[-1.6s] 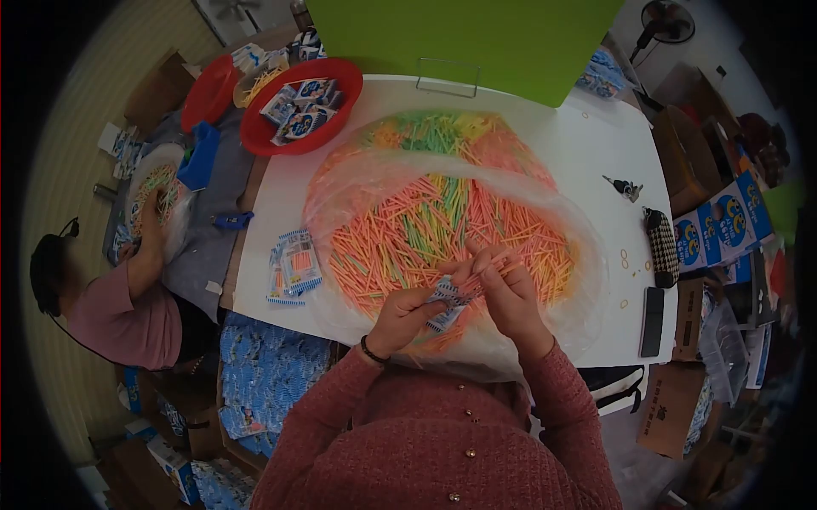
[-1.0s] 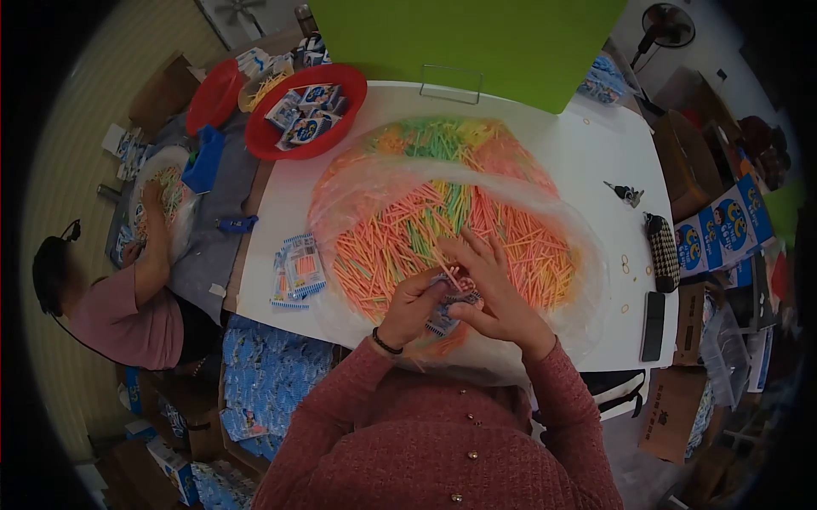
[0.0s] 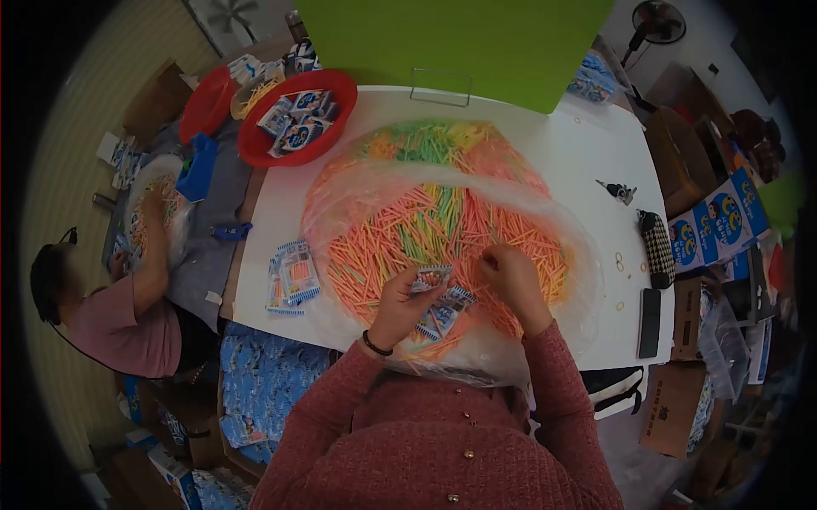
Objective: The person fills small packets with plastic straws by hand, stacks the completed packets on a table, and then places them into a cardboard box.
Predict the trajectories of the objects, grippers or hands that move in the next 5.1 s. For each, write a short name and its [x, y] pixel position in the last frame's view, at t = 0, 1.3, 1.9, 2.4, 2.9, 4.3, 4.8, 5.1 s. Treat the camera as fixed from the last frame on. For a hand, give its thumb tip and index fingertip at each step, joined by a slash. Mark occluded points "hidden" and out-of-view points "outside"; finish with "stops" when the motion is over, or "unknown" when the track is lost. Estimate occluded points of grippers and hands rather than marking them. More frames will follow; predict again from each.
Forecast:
small blue and clear packet: [430, 278] [442, 298] [439, 300] [433, 287] [427, 291] [423, 282] [422, 287] [426, 292]
bunch of pink straws: [486, 261] [484, 300] [461, 276] [438, 281] hidden hidden hidden hidden
left hand: [440, 289]/[441, 271] [442, 309]/[448, 273] [453, 308]/[459, 281] [445, 295]/[440, 251] [440, 296]/[450, 269] [415, 287]/[423, 272] [420, 283]/[432, 271] [428, 289]/[442, 283]
right hand: [482, 264]/[489, 263] [481, 294]/[481, 285] [455, 298]/[443, 283] [458, 289]/[457, 265] [452, 289]/[446, 268] [483, 274]/[504, 274] [495, 267]/[493, 255] [488, 277]/[484, 261]

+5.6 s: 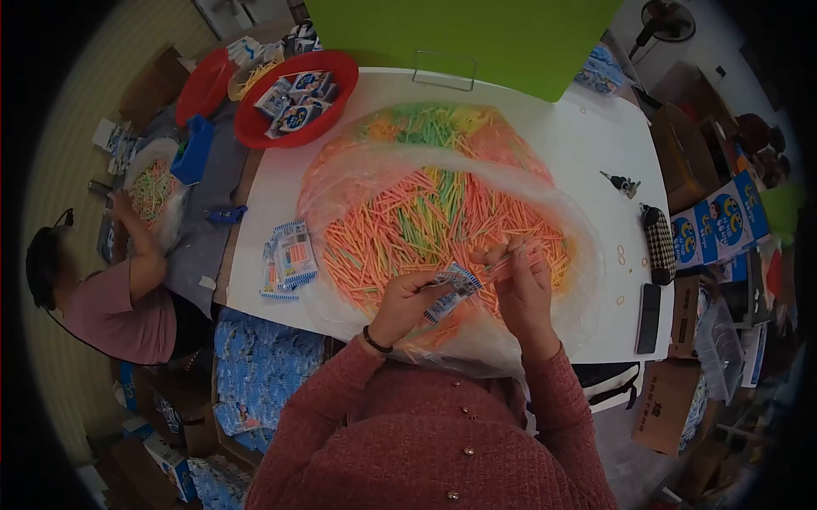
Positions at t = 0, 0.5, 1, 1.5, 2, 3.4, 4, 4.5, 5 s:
small blue and clear packet: [453, 283] [445, 291] [442, 283] [403, 292] [292, 239] [297, 246] stops
small blue and clear packet: [445, 295] [445, 295] [445, 295] [445, 295] [445, 295] [417, 266] [421, 259] [416, 261] [430, 270]
bunch of pink straws: [500, 261] [469, 273] [445, 277] [398, 290] hidden hidden hidden hidden hidden
bunch of pink straws: hidden hidden hidden hidden hidden hidden [482, 250] [503, 249] [523, 241]
left hand: [446, 289]/[455, 278] [448, 296]/[459, 274] [445, 293]/[454, 266] [419, 299]/[424, 278] [306, 241]/[286, 218] [408, 259]/[420, 251] [415, 255]/[427, 249] [412, 257]/[425, 245] [433, 280]/[442, 266]
right hand: [525, 247]/[511, 249] [460, 276]/[452, 273] [459, 285]/[450, 263] [554, 243]/[535, 239] [562, 253]/[551, 256] [514, 244]/[506, 240] [474, 266]/[489, 249] [489, 252]/[485, 243] [517, 236]/[511, 230]

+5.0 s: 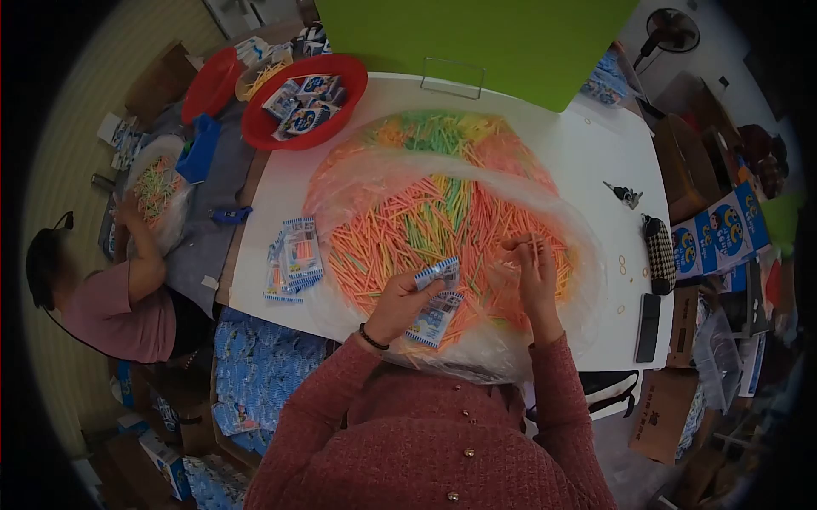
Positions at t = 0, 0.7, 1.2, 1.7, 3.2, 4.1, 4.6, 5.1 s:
small blue and clear packet: [437, 277] [449, 290] [441, 298] [443, 293] [447, 263] [434, 295] [435, 308] [411, 271]
bunch of pink straws: [527, 250] [504, 269] [480, 276] [484, 271] [477, 262] [467, 286] hidden hidden
left hand: [438, 287]/[447, 273] [450, 300]/[463, 277] [428, 309]/[452, 291] [456, 301]/[463, 290] [456, 270]/[462, 243] [445, 300]/[452, 273] [448, 314]/[456, 286] [420, 279]/[425, 252]
right hand: [521, 245]/[516, 239] [510, 256]/[500, 264] [479, 269]/[477, 272] [482, 265]/[473, 261] [470, 267]/[473, 262] [493, 294]/[493, 279] [468, 311]/[451, 294] [477, 285]/[483, 277]

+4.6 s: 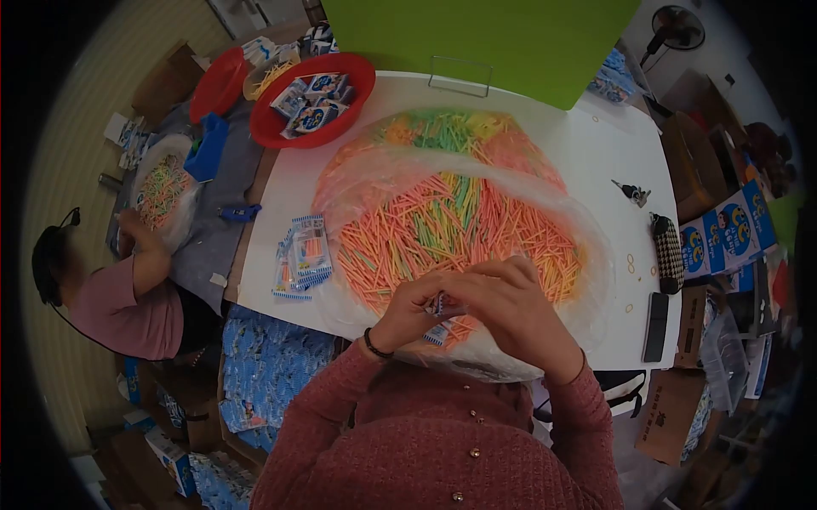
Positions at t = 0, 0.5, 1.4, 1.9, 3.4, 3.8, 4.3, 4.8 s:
small blue and clear packet: [444, 305] [420, 268] [310, 250] [315, 261] stops
small blue and clear packet: [438, 331] [438, 331] [438, 331] [439, 289] [439, 276] [442, 280] [454, 291] [449, 293]
bunch of pink straws: hidden hidden hidden hidden [516, 244] [530, 253] [510, 261] [500, 275]
left hand: [457, 311]/[465, 284] [429, 276]/[434, 249] [338, 262]/[312, 238] [421, 284]/[419, 274] [437, 273]/[448, 269] [444, 287]/[451, 277] [451, 296]/[461, 283] [455, 300]/[466, 280]
right hand: [477, 308]/[460, 290] [485, 283]/[492, 275] [525, 264]/[533, 254] [547, 253]/[550, 247] [510, 258]/[512, 238] [540, 249]/[532, 246] [506, 258]/[496, 258] [486, 278]/[479, 281]

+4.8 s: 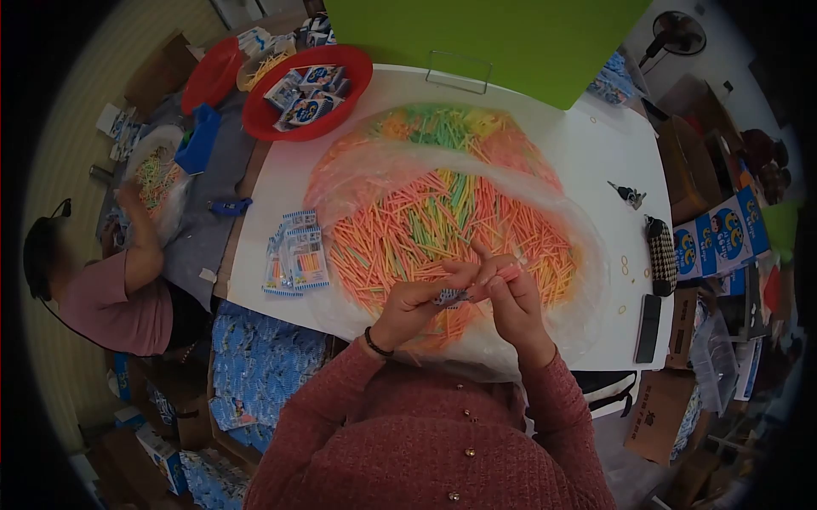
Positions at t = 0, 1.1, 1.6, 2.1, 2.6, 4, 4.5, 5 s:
small blue and clear packet: [449, 296] [445, 302] [447, 302] [448, 299] [445, 283] [437, 279] [442, 288] [441, 298]
bunch of pink straws: [499, 277] [482, 292] [480, 285] [477, 286] [453, 278] hidden hidden hidden
few thin plastic straws: hidden hidden hidden hidden hidden [513, 234] [514, 254] [455, 295]
left hand: [450, 300]/[462, 279] [448, 305]/[461, 286] [447, 306]/[459, 288] [446, 305]/[459, 287] [443, 291]/[456, 265] [449, 292]/[453, 271] [452, 298]/[458, 259] [457, 311]/[461, 276]
right hand: [485, 280]/[478, 282] [468, 295]/[462, 300] [478, 284]/[466, 293] [476, 285]/[465, 292] [472, 290]/[469, 250] [504, 246]/[499, 236] [511, 258]/[508, 253] [455, 305]/[452, 294]

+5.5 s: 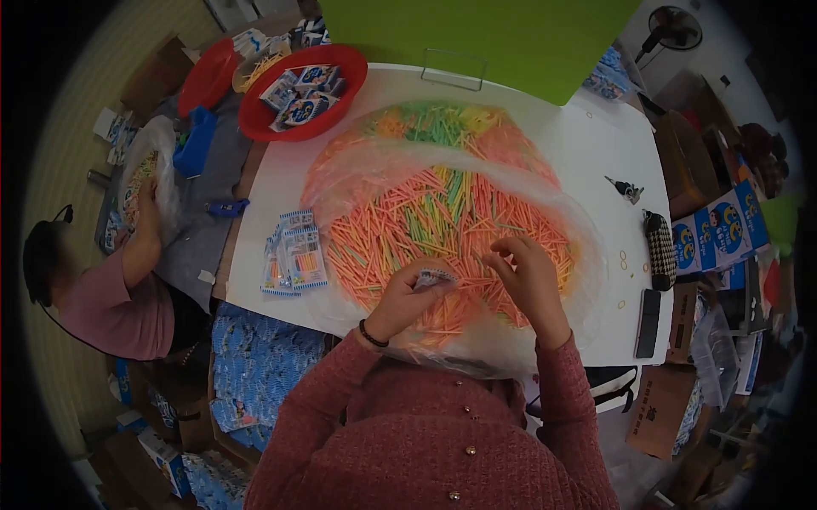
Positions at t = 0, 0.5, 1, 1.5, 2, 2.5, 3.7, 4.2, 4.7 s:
small blue and clear packet: [433, 279] [432, 287] [450, 291] [445, 284] [446, 297] [455, 267] [436, 253] [443, 275] [429, 278]
few thin plastic straws: hidden [484, 265] [490, 289] [452, 282] hidden hidden hidden hidden hidden
left hand: [448, 291]/[450, 261] [451, 293]/[455, 257] [461, 301]/[467, 262] [457, 301]/[463, 261] [459, 302]/[460, 251] [463, 306]/[460, 257] [434, 288]/[439, 247] [435, 290]/[429, 251] [430, 285]/[432, 263]
right hand: [486, 263]/[496, 252] [482, 267]/[487, 260] [477, 297]/[478, 290] [464, 305]/[462, 275] [468, 298]/[472, 284] [460, 289]/[464, 276] [469, 275]/[459, 264] [451, 292]/[458, 262] [474, 272]/[475, 253]

